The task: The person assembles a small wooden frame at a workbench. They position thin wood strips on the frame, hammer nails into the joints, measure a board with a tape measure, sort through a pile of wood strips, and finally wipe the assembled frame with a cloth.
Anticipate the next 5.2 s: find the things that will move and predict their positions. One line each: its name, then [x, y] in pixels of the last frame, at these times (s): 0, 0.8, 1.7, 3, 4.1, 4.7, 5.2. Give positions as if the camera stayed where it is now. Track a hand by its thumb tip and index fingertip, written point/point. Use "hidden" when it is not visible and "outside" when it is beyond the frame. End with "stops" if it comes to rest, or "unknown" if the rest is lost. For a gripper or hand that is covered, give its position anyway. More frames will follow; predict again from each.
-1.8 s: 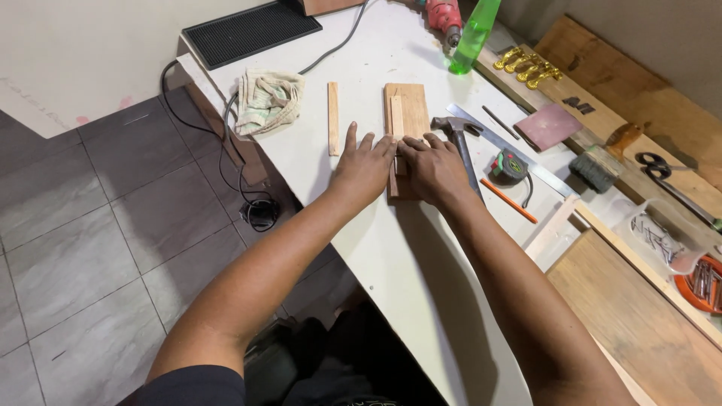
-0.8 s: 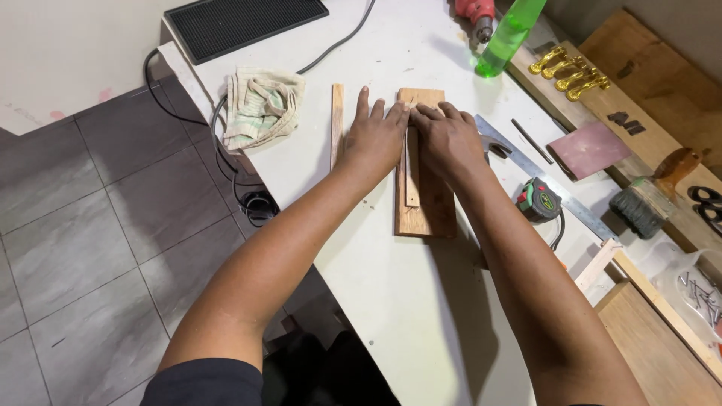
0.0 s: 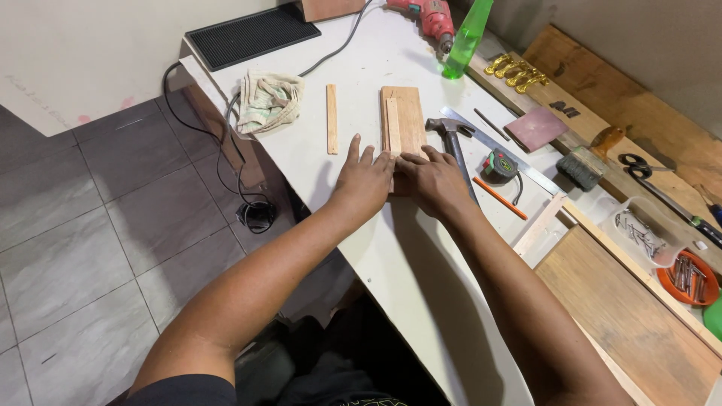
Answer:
left hand: [380, 180]/[389, 155] [382, 116]/[392, 96] [391, 179]/[391, 155] [382, 136]/[393, 114] [382, 143]/[393, 120] [379, 131]/[388, 108] [385, 166]/[396, 139]
right hand: [415, 182]/[400, 160] [418, 118]/[400, 99] [418, 182]/[402, 158] [418, 136]/[401, 116] [417, 140]/[401, 122] [413, 128]/[398, 111] [410, 169]/[404, 143]

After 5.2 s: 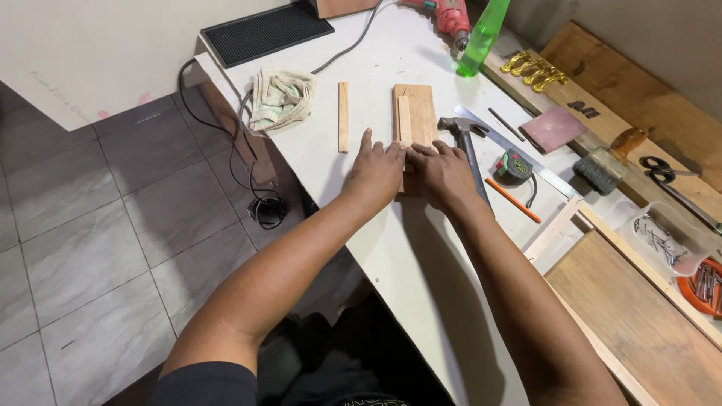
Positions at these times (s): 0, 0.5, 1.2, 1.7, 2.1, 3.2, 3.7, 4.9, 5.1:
thin light wood strip: [405, 134] [405, 134] [405, 134] [405, 134] [405, 134] [401, 124] [412, 99] [413, 129] [413, 129]
left hand: [388, 171]/[399, 144] [390, 140]/[399, 116] [387, 137]/[397, 113] [393, 177]/[397, 152] [391, 173]/[393, 150] [388, 128]/[391, 121] [408, 110]/[400, 79] [403, 124]/[404, 124] [404, 125]/[399, 132]
right hand: [413, 174]/[407, 148] [425, 142]/[408, 119] [422, 137]/[406, 117] [421, 183]/[406, 156] [415, 175]/[407, 150] [396, 140]/[411, 126] [411, 119]/[423, 105] [422, 134]/[425, 127] [422, 137]/[423, 132]

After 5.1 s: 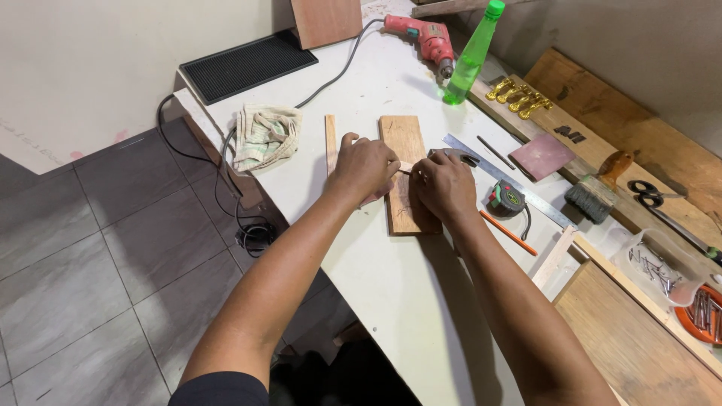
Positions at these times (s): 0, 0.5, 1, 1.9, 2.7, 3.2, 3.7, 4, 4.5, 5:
thin light wood strip: [406, 168] [419, 170] [419, 170] [419, 170] [417, 159] [416, 151] [415, 151] [401, 145] [413, 117] [385, 125]
off-white cloth rag: [266, 136] [266, 136] [289, 119] [298, 126] [434, 134] [434, 139] [442, 133] [411, 138] [450, 132] [412, 132]
left hand: [398, 167]/[393, 173] [326, 152]/[324, 134] [272, 140]/[274, 126] [289, 106]/[294, 92] [431, 150]/[419, 126] [405, 147]/[404, 141] [396, 156]/[405, 149] [402, 149]/[408, 143] [395, 135]/[397, 126] [386, 118]/[394, 122]
right hand: [416, 177]/[418, 172] [333, 156]/[333, 143] [283, 138]/[295, 128] [304, 125]/[305, 85] [436, 134]/[438, 125] [438, 144]/[450, 115] [441, 140]/[450, 117] [414, 150]/[421, 122] [451, 135]/[461, 112] [410, 145]/[423, 118]

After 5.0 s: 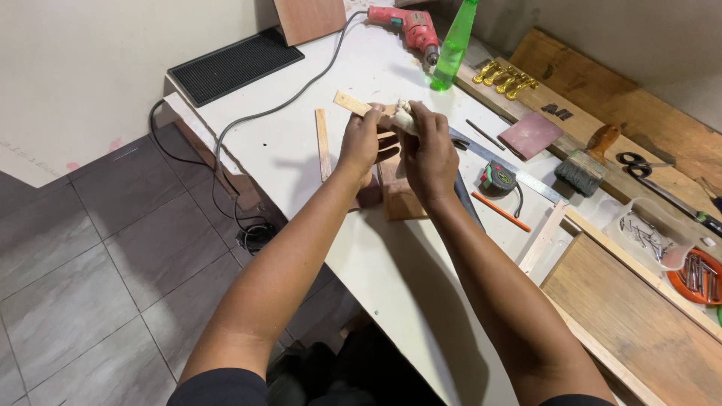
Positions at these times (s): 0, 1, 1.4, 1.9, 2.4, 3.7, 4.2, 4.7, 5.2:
thin light wood strip: [377, 115] [382, 122] [375, 124] [386, 126] [383, 122] [411, 136] [408, 143] [395, 140] [398, 145]
off-white cloth rag: [405, 121] [429, 117] [423, 127] [419, 116] [407, 120] [454, 108] [454, 119] [412, 138] [399, 130]
left hand: [378, 107]/[387, 111] [374, 116]/[389, 111] [356, 114]/[371, 115] [369, 118]/[386, 109] [372, 113]/[388, 101] [383, 158]/[399, 147] [383, 156]/[391, 151] [388, 158]/[390, 142] [398, 140]/[402, 138]
right hand: [403, 132]/[414, 104] [428, 121]/[439, 97] [424, 133]/[427, 109] [414, 120]/[425, 98] [405, 130]/[417, 102] [454, 107]/[461, 83] [447, 124]/[458, 102] [406, 146]/[414, 126] [407, 119]/[402, 108]

